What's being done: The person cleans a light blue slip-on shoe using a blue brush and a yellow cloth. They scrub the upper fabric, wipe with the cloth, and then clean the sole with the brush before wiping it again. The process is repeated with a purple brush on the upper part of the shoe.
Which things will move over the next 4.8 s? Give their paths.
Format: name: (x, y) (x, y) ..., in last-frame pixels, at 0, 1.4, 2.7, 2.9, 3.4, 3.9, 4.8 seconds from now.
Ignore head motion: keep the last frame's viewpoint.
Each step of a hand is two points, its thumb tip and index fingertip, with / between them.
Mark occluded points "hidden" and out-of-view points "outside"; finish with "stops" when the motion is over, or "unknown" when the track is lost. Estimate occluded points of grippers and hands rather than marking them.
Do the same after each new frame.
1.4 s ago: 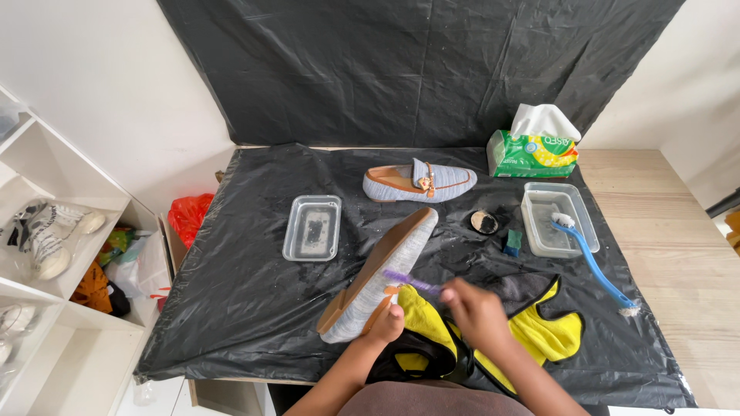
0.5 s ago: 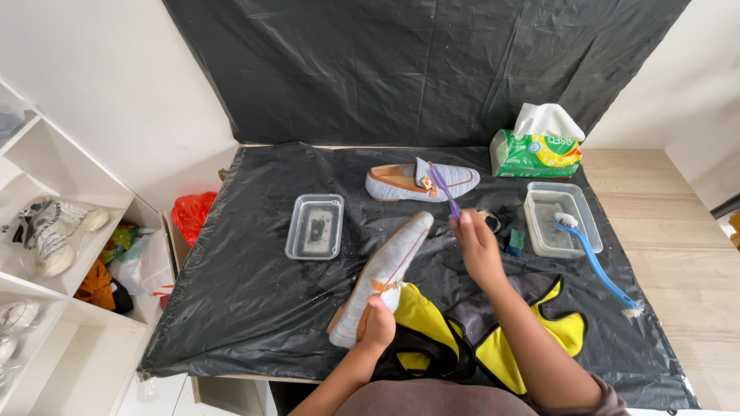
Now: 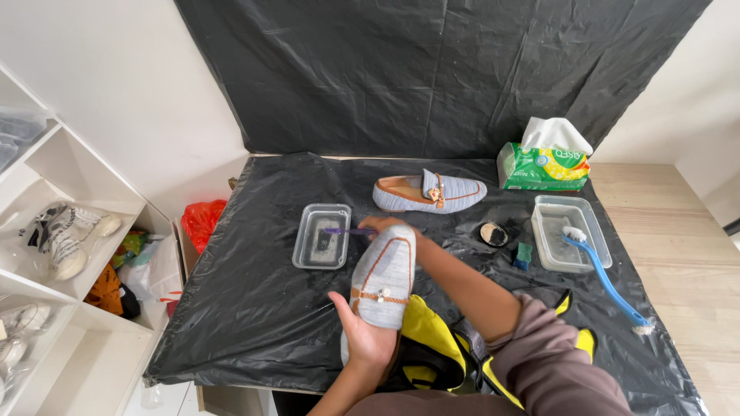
light blue slip-on shoe: (383, 287) (384, 283) (388, 282) (388, 281) (390, 284) (396, 288) (403, 283)
purple toothbrush: (356, 231) (441, 268) (487, 247) (434, 299) (486, 256) (480, 262) (446, 286)
left hand: (332, 300)/(377, 268) (414, 297)/(418, 306) (440, 316)/(421, 330) (446, 314)/(423, 328) (442, 313)/(416, 337) (442, 321)/(417, 347) (431, 316)/(428, 327)
right hand: (363, 245)/(351, 232) (471, 284)/(470, 287) (520, 268)/(518, 279) (465, 308)/(464, 313) (514, 273)/(509, 285) (501, 280)/(494, 294) (472, 297)/(467, 303)

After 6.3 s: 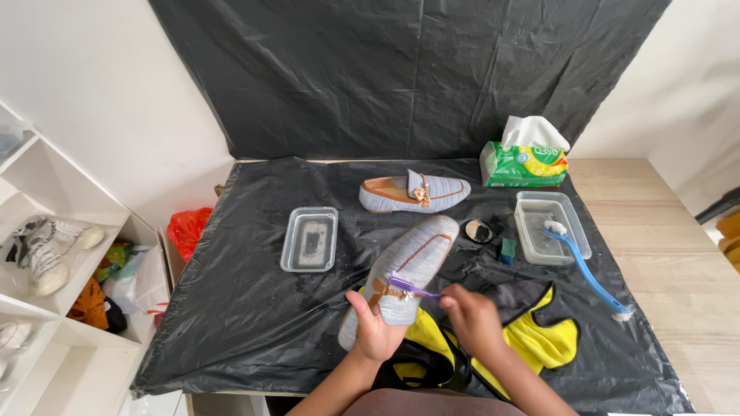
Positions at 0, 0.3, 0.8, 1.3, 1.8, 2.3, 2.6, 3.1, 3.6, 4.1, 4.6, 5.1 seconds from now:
light blue slip-on shoe: (399, 278) (396, 283) (397, 281) (404, 278) (424, 264) (417, 262) (418, 262) (399, 276) (408, 272) stops
purple toothbrush: (423, 292) (452, 262) (441, 272) (424, 284) (341, 233) (327, 240) (324, 242) (364, 219) (453, 254) (420, 282) (450, 257) (443, 258)
left hand: (350, 301)/(418, 273) (354, 303)/(417, 278) (358, 311)/(415, 276) (353, 301)/(423, 275) (366, 264)/(409, 251) (372, 258)/(407, 252) (373, 259)/(408, 255) (353, 262)/(397, 247) (351, 271)/(413, 246) (350, 274)/(417, 251) (339, 268)/(405, 244) (346, 280)/(415, 254)
right hand: (445, 305)/(445, 311) (471, 283)/(466, 292) (464, 292)/(460, 301) (450, 295)/(448, 303) (369, 258)/(362, 240) (332, 250)/(332, 241) (331, 249)/(331, 244) (385, 245)/(378, 231) (474, 274)/(475, 274) (440, 300)/(443, 313) (475, 279)/(471, 286) (463, 280)/(457, 286)

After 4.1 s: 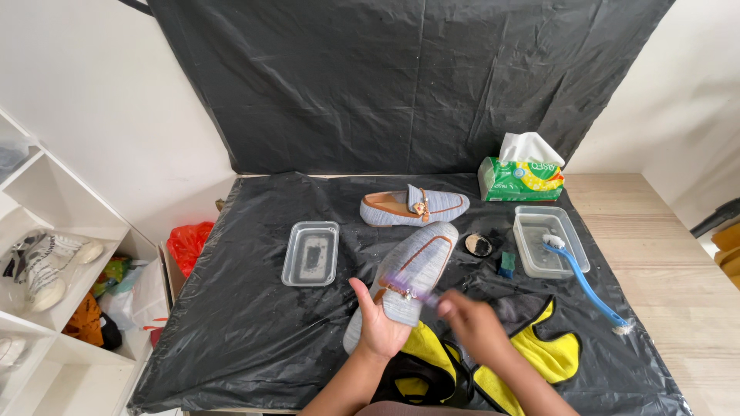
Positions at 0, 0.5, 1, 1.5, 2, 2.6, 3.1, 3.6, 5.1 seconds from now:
light blue slip-on shoe: (407, 282) (407, 281) (405, 285) (403, 285) (409, 283) (414, 266) (413, 267) (384, 261) (411, 273)
purple toothbrush: (421, 295) (450, 270) (443, 271) (424, 290) (404, 250) (326, 259) (329, 247) (421, 257) (424, 287)
left hand: (352, 286)/(419, 264) (341, 281)/(406, 257) (349, 293)/(417, 267) (346, 294)/(410, 266) (352, 278)/(404, 259) (357, 263)/(391, 250) (361, 269)/(396, 254) (338, 259)/(378, 240) (376, 264)/(415, 255)
right hand: (441, 312)/(444, 326) (475, 292)/(471, 299) (464, 293)/(458, 299) (449, 307)/(446, 320) (426, 273)/(424, 270) (333, 266)/(329, 261) (336, 252)/(335, 246) (442, 279)/(439, 279) (446, 301)/(446, 317)

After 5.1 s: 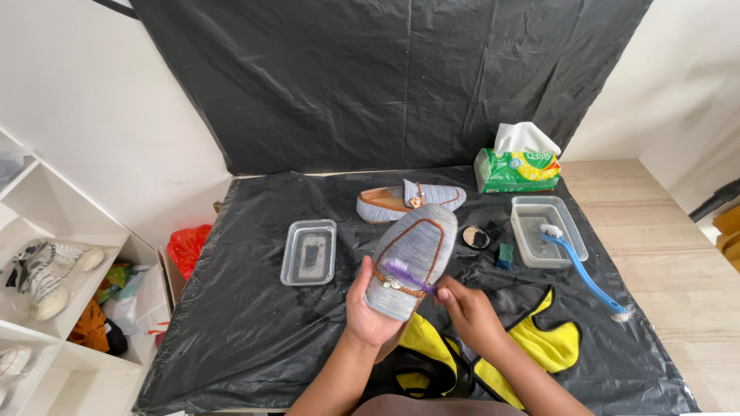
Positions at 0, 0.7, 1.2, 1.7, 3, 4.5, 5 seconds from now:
purple toothbrush: (420, 283) (457, 262) (442, 277) (439, 281) (440, 295) (429, 298) (460, 260)
left hand: (369, 263)/(409, 252) (360, 265)/(402, 249) (355, 259)/(395, 245) (354, 263)/(393, 250) (330, 280)/(398, 252) (342, 281)/(410, 258) (344, 281)/(407, 257)
right hand: (442, 297)/(443, 313) (483, 274)/(483, 280) (463, 290)/(463, 303) (462, 290)/(461, 302) (461, 304)/(466, 321) (452, 305)/(450, 323) (486, 273)/(481, 284)

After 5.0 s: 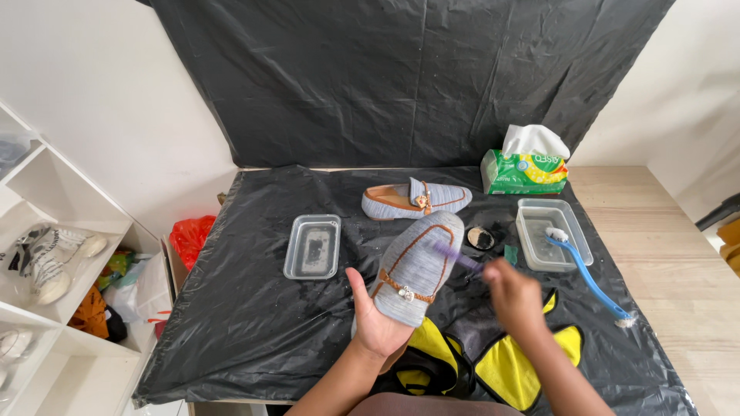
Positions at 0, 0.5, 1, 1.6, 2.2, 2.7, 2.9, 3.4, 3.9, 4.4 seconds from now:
light blue slip-on shoe: (412, 276) (402, 278) (383, 287) (374, 288) (380, 293) (379, 287) (385, 297) (377, 291) (378, 287) (381, 278)
purple toothbrush: (466, 260) (463, 250) (444, 272) (422, 284) (451, 255) (410, 199) (355, 222) (328, 244) (343, 212) (427, 254)
left hand: (350, 276)/(415, 254) (372, 298)/(422, 266) (439, 337)/(407, 328) (435, 331)/(403, 330) (437, 330)/(404, 330) (387, 322)/(406, 283) (358, 341)/(396, 288) (342, 325)/(389, 275) (332, 309)/(381, 269) (331, 291)/(381, 257)
right hand: (492, 273)/(487, 284) (486, 268)/(484, 280) (464, 292)/(463, 313) (451, 291)/(449, 308) (477, 269)/(475, 284) (433, 214)/(431, 227) (365, 240)/(355, 232) (334, 252)/(325, 246) (357, 219)/(351, 219) (455, 275)/(453, 280)

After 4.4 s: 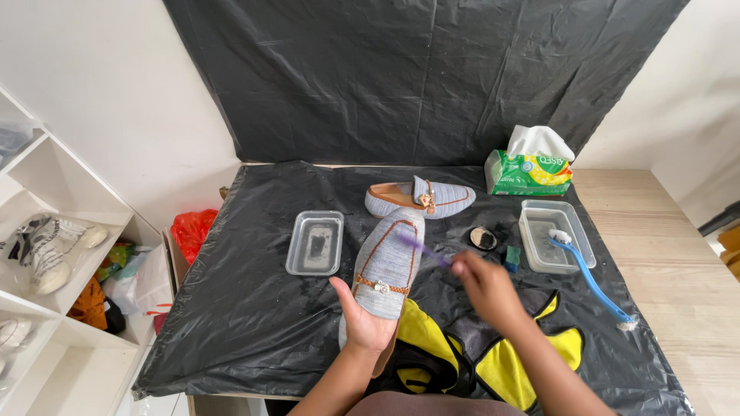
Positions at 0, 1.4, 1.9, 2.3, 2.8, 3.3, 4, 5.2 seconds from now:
light blue slip-on shoe: (384, 275) (415, 267) (431, 270) (425, 256) (422, 283) (420, 302) (412, 289) (421, 290)
purple toothbrush: (430, 252) (475, 243) (507, 202) (499, 182) (450, 196) (347, 234) (336, 235) (469, 241)
left hand: (334, 287)/(384, 253) (355, 268)/(419, 242) (391, 264)/(437, 246) (402, 267)/(445, 242) (399, 277)/(393, 223) (408, 310)/(429, 260) (413, 293)/(415, 238) (435, 289)/(424, 235)
right hand: (457, 274)/(456, 278) (502, 265)/(495, 272) (480, 239)/(490, 242) (456, 215)/(479, 217) (426, 259)/(449, 233) (362, 243)/(354, 236) (344, 241)/(335, 234) (492, 244)/(496, 243)

